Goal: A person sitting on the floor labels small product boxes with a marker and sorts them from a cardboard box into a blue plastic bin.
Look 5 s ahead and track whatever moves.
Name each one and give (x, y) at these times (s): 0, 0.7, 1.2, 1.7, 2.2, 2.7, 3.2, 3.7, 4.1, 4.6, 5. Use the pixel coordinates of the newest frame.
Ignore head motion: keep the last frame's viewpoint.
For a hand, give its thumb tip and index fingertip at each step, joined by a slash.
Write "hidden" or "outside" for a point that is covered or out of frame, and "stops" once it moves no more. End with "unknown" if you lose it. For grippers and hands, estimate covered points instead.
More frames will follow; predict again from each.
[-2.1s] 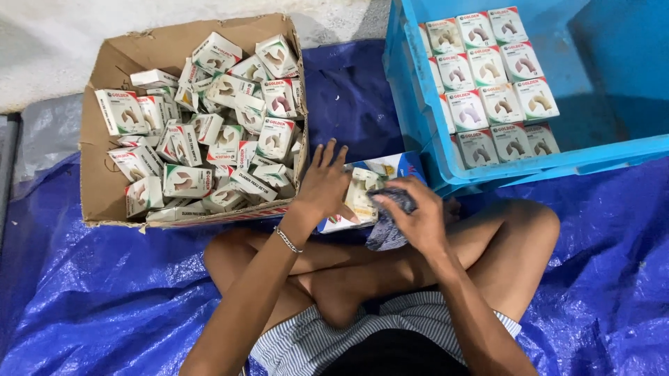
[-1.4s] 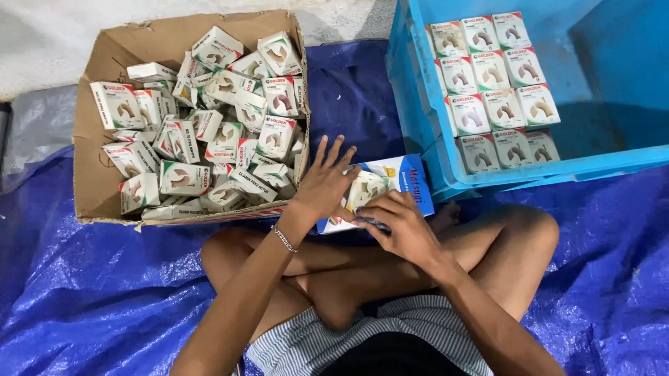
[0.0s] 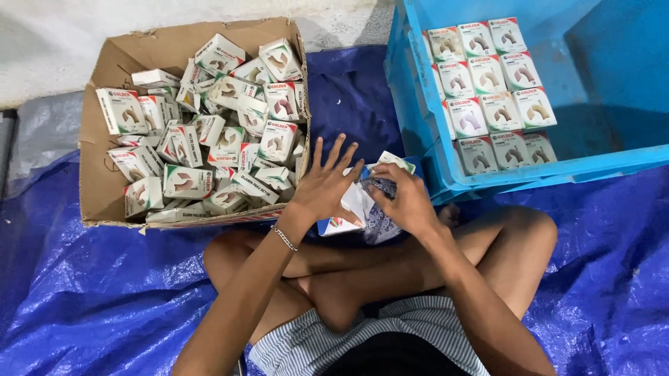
dark blue patterned cloth: (380, 212) (389, 198) (382, 204) (391, 217) (390, 197) stops
small yellowed product box: (358, 201) (374, 187) (356, 191) (357, 178) (353, 189) (359, 172) (438, 85) (507, 70) (560, 118) (559, 146) (561, 144)
left hand: (359, 225)/(362, 163) (358, 214)/(377, 178) (366, 212)/(349, 193) (358, 198)/(347, 154) (341, 215)/(336, 167) (352, 205)/(345, 146) (421, 122)/(419, 52) (488, 106)/(484, 42) (549, 144)/(541, 92) (543, 138)/(539, 124) (540, 142)/(542, 130)
right hand: (368, 189)/(371, 169) (402, 162)/(399, 152) (372, 199)/(365, 173) (362, 168)/(364, 149) (359, 218)/(350, 168) (373, 198)/(360, 143) (457, 116)/(448, 49) (531, 88)/(515, 30) (583, 136)/(564, 90) (584, 164)/(555, 128) (567, 154)/(556, 118)

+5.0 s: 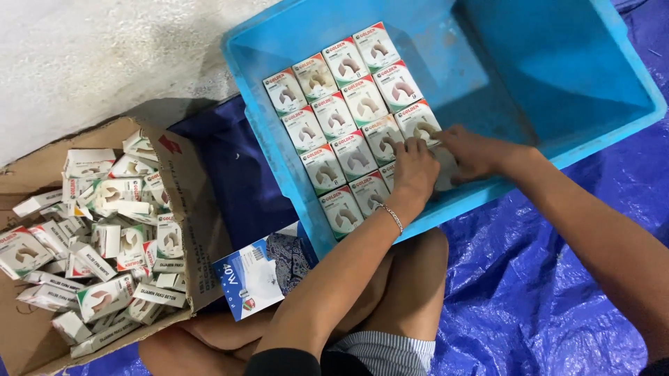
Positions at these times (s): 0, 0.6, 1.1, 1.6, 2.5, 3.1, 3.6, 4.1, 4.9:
small yellowed product box: (444, 167) (446, 166) (441, 168) (432, 174) stops
small white Golden box with pink clamp picture: (158, 191) (158, 191) (158, 191) (158, 191) (158, 191) (158, 191) (154, 191) (146, 209) (195, 272)
left hand: (418, 177)/(420, 161) (417, 175)/(424, 169) (416, 183)/(417, 180) (372, 189)/(365, 195) (156, 232)/(147, 234) (140, 224)/(136, 223) (166, 216)/(161, 205) (144, 226)/(123, 205) (200, 303)/(168, 248)
right hand: (447, 183)/(433, 140) (442, 160)/(449, 160) (434, 161)/(450, 153) (383, 194)/(390, 185) (118, 267)/(137, 247) (170, 207)/(151, 186) (173, 185)/(156, 169) (142, 187)/(145, 177) (176, 246)/(190, 246)

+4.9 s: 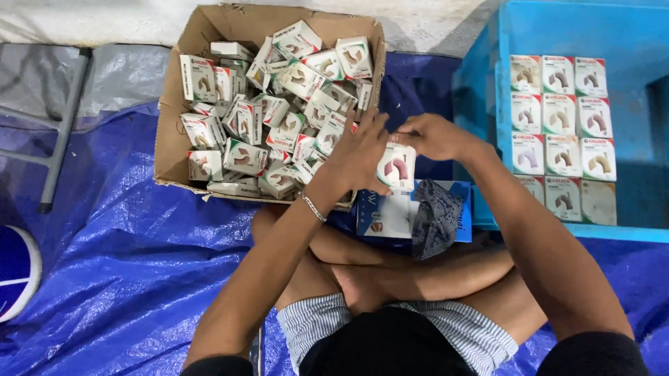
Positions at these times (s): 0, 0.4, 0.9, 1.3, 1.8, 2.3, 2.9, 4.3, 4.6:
dark blue patterned cloth: (435, 218) (435, 218) (431, 217) (422, 180) (414, 220) (412, 220) (409, 214) (423, 221) (399, 210)
small white Golden box with pink clamp picture: (396, 167) (403, 203) (404, 205) (405, 210) (405, 202) stops
left hand: (389, 194)/(386, 135) (384, 215)/(395, 171) (393, 232)/(395, 178) (392, 230)/(396, 180) (393, 229)/(393, 181) (398, 231)/(394, 181) stops
right hand: (395, 137)/(395, 145) (412, 179)/(413, 169) (438, 214)/(430, 196) (432, 185)/(429, 163) (408, 233)/(401, 221) (402, 238)/(403, 221) (406, 230)/(399, 214) (418, 219)/(417, 208) (396, 205)/(394, 198)

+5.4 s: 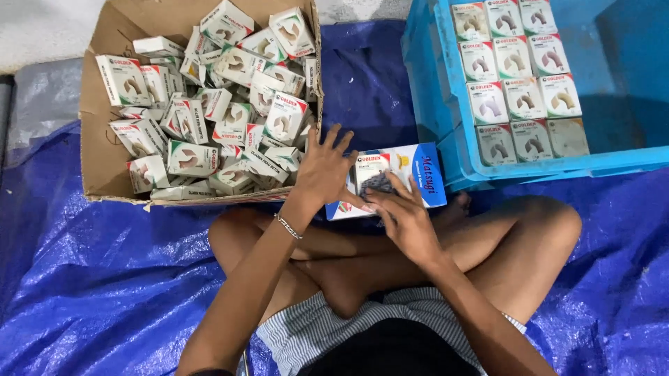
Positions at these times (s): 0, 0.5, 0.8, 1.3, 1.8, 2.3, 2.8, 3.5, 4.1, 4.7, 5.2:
dark blue patterned cloth: (378, 188) (369, 176) (393, 193) (384, 191) (388, 167) (398, 193) (396, 209) (406, 193) (396, 196) (397, 200) (404, 203)
left hand: (369, 207)/(356, 156) (370, 206)/(356, 155) (369, 207)/(357, 156) (371, 207)/(358, 156) (370, 208)/(357, 155) (369, 207)/(359, 157) (373, 208)/(357, 157) (363, 202)/(382, 153) (375, 196)/(362, 159) stops
right hand: (371, 207)/(366, 198) (362, 184)/(356, 177) (387, 182)/(381, 171) (375, 204)/(369, 196) (380, 158)/(375, 147) (388, 180)/(383, 171) (388, 200)/(386, 198) (418, 167)/(410, 164) (394, 157)/(392, 152) (390, 166)/(389, 157) (390, 177)/(389, 169)

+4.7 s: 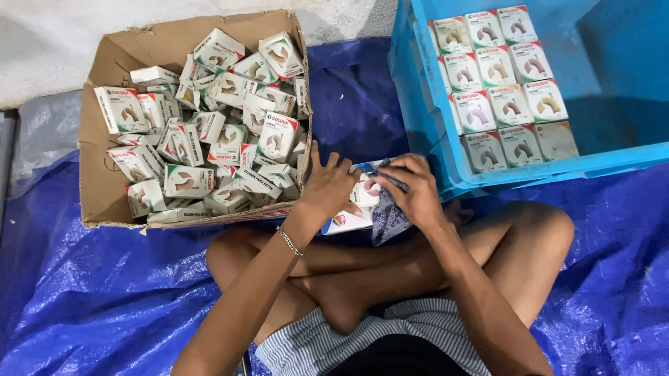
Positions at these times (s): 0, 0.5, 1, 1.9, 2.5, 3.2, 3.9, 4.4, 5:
dark blue patterned cloth: (389, 211) (395, 214) (391, 210) (390, 200) (394, 216) (391, 215) (388, 234) (388, 230) (396, 224)
right hand: (379, 178)/(378, 170) (380, 189)/(378, 181) (376, 232)/(372, 199) (382, 174)/(379, 159) (379, 183)/(375, 169) (371, 216)/(364, 208) (388, 203)/(387, 208) (387, 176)/(384, 180) (395, 185)/(394, 180)

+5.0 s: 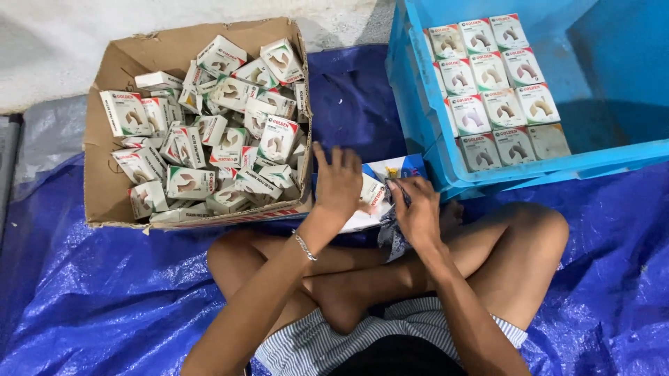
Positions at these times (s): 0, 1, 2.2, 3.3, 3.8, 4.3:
dark blue patterned cloth: (394, 222) (383, 224) (393, 233) (393, 210) (394, 197) (377, 204)
left hand: (368, 207)/(354, 161) (362, 203)/(357, 173) (361, 215)/(366, 168) (374, 183)/(361, 186) (364, 202)/(355, 167) (355, 216)/(353, 167)
right hand: (393, 184)/(392, 179) (384, 177)/(390, 176) (383, 211)/(385, 205) (373, 210)/(384, 173) (392, 170)/(407, 157) (365, 206)/(357, 196)

